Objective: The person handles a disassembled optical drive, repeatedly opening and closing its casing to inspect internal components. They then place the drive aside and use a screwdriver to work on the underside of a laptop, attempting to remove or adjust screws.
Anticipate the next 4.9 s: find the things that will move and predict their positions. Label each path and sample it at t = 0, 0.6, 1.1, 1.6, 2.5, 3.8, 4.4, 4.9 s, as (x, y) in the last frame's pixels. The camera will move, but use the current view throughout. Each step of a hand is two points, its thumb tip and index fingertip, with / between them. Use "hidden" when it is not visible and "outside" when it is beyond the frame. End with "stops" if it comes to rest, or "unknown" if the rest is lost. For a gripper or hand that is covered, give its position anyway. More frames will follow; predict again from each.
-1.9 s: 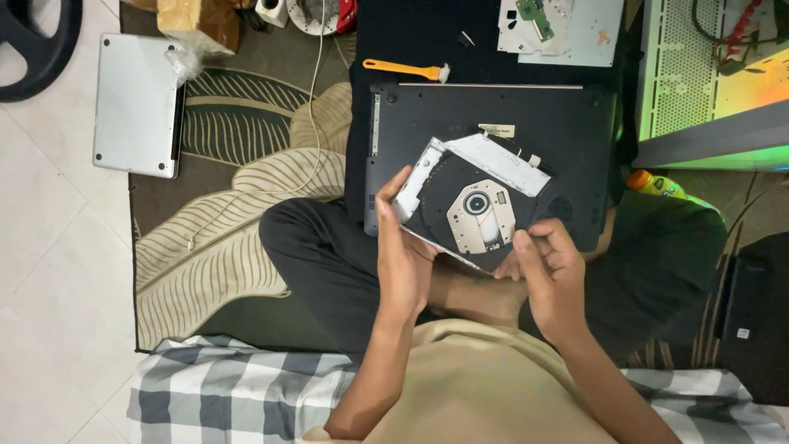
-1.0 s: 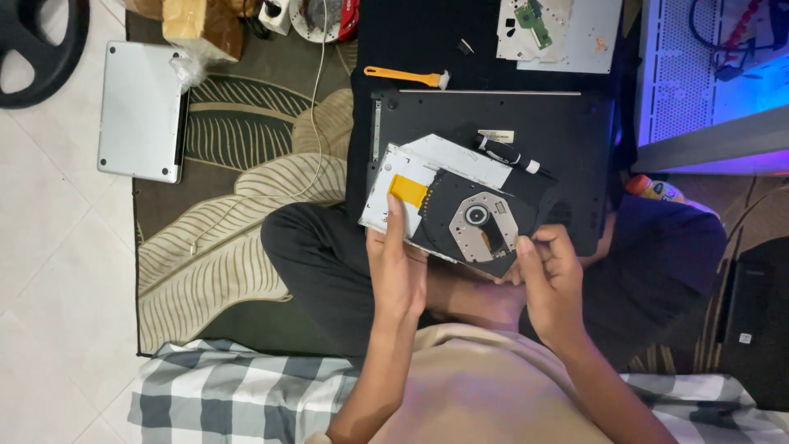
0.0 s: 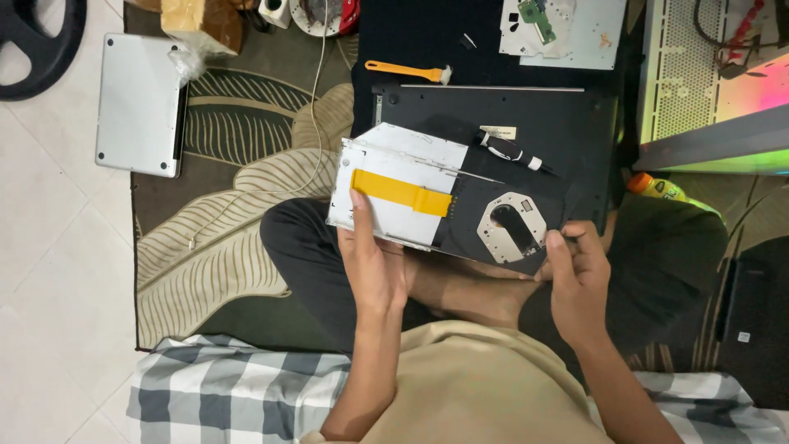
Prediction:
slim optical drive with yellow ribbon cable: (444, 201) (446, 199) (447, 202) (440, 190) (415, 233) (435, 173) (432, 178) (429, 180)
left hand: (353, 188)/(362, 170) (361, 188)/(369, 171) (367, 193)/(377, 173) (325, 195)/(362, 154) (345, 176)/(352, 171) (460, 225)/(456, 206) (459, 232)/(443, 201) (450, 214)/(442, 205)
right hand: (557, 237)/(555, 236) (547, 233)/(542, 234) (550, 233)/(543, 235) (550, 244)/(566, 233) (494, 255)/(494, 211) (520, 232)/(538, 221) (554, 219)/(587, 199) (551, 238)/(555, 205)

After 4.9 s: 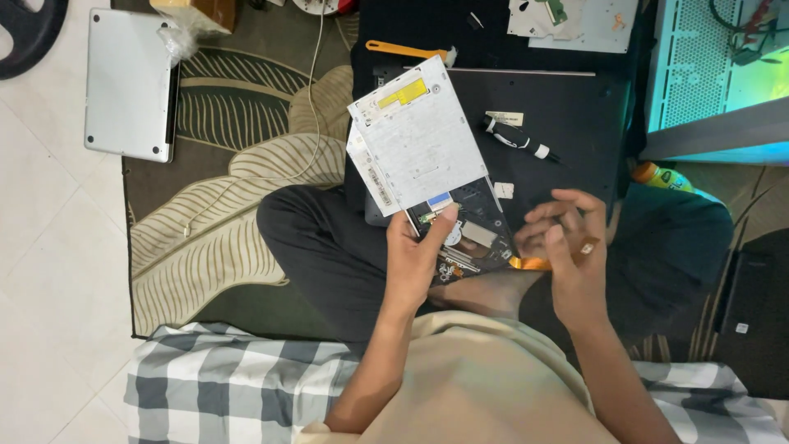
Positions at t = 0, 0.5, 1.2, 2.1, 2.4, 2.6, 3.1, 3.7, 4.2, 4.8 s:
slim optical drive with yellow ribbon cable: (432, 166) (427, 166) (440, 181) (485, 223) (477, 217) (471, 212) (483, 205) (480, 200) (474, 179) (409, 173)
left hand: (453, 203)/(445, 193) (448, 205)/(436, 189) (457, 210)/(445, 208) (430, 198)/(427, 173) (422, 200)/(414, 169) (415, 198)/(403, 167) (420, 190)/(411, 161) (412, 186)/(402, 156) (373, 175)/(352, 147) (354, 176)/(429, 143)
right hand: (557, 228)/(561, 194) (563, 242)/(565, 203) (500, 256)/(502, 225) (565, 252)/(552, 230) (561, 254)/(556, 229) (559, 257)/(557, 239) (561, 243)/(557, 222) (573, 232)/(563, 208) (587, 231)/(588, 209) (500, 262)/(483, 260)

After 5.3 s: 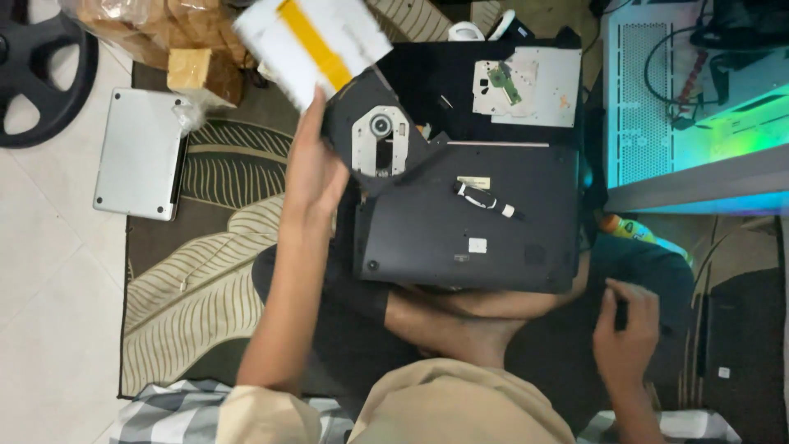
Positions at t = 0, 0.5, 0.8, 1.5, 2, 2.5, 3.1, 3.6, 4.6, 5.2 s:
slim optical drive with yellow ribbon cable: (345, 86) (385, 29) (406, 17) (435, 43) (432, 47) (433, 53) (426, 51) stops
black and white screwdriver: (486, 201) (486, 201) (486, 201) (486, 201) (486, 201) (486, 201) (486, 201) (486, 201) (642, 184) (564, 168)
left hand: (319, 88)/(341, 67) (364, 13)/(368, 12) outside (437, 3)/(429, 18) (434, 11)/(418, 21) (434, 18)/(419, 33) (418, 14)/outside (433, 224)/(438, 189) (418, 212)/(432, 184) (421, 210)/(437, 187)
right hand: (611, 293)/(609, 282) (590, 278)/(585, 275) (591, 280)/(587, 277) (589, 278)/(588, 279) (591, 279)/(586, 276) (590, 277)/(589, 277) (592, 275)/(588, 272) (522, 235)/(545, 202) (646, 188)/(625, 185) (578, 171)/(549, 175)

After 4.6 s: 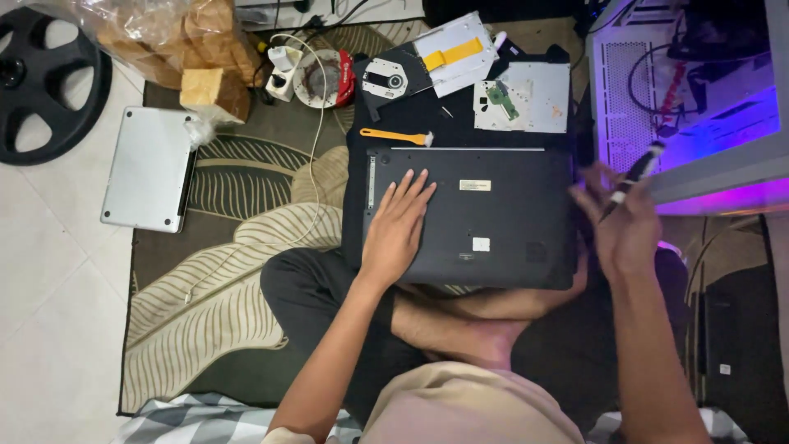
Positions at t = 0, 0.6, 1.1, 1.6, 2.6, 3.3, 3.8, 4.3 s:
black and white screwdriver: (631, 179) (559, 166) (508, 243) (442, 272) (442, 262) (432, 212) stops
left hand: (423, 211)/(436, 184) (426, 209)/(440, 186) (415, 211)/(426, 203) (449, 269)/(458, 269) (451, 270)/(431, 254) (446, 218)/(437, 202) stops
right hand: (635, 181)/(615, 180) (572, 167)/(545, 172) (528, 263)/(514, 258) (500, 312)/(492, 312) (593, 268)/(562, 285) (577, 201)/(577, 165) (567, 179)/(586, 168) (569, 203)/(566, 175)

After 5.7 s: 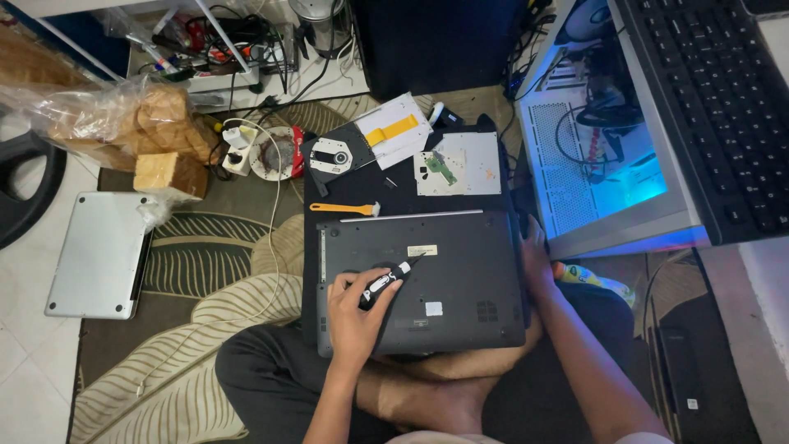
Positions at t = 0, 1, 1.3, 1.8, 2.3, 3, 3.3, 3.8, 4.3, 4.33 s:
black and white screwdriver: (386, 281) (386, 282) (386, 281) (385, 275) (395, 294) (555, 206) (541, 197) stops
left hand: (397, 286)/(388, 271) (396, 286)/(388, 272) (396, 286)/(385, 276) (378, 279)/(383, 273) (381, 286)/(395, 282) (359, 281)/(352, 259) stops
right hand: (510, 249)/(510, 219) (515, 220)/(531, 215) (518, 226)/(529, 215) (529, 226)/(533, 209) (481, 304)/(482, 279) (527, 214)/(592, 197) (516, 202)/(572, 189) (510, 205)/(564, 187) stops

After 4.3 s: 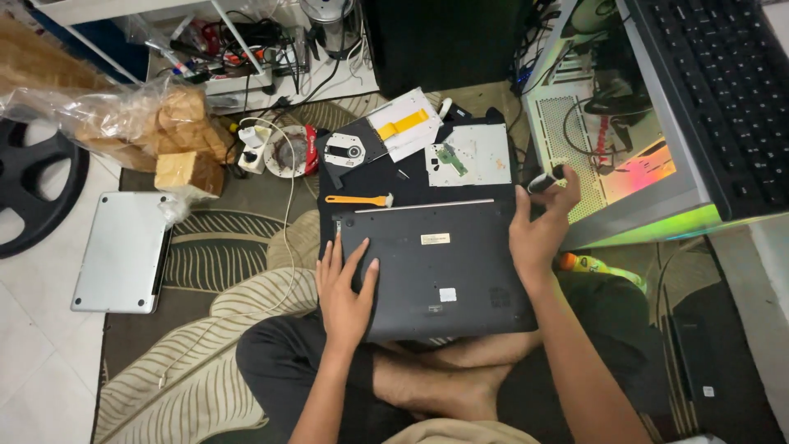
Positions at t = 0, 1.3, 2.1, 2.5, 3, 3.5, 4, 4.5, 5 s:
black and white screwdriver: (544, 180) (546, 185) (540, 183) (543, 183) (543, 183) (539, 184) (543, 182) (542, 181) (515, 191)
right hand: (522, 190)/(570, 170) (526, 195)/(577, 169) (516, 188)/(571, 166) (519, 193)/(572, 168) (518, 190)/(570, 165) (514, 190)/(568, 170) (521, 193)/(569, 171) (520, 194)/(572, 167) (488, 201)/(543, 171)

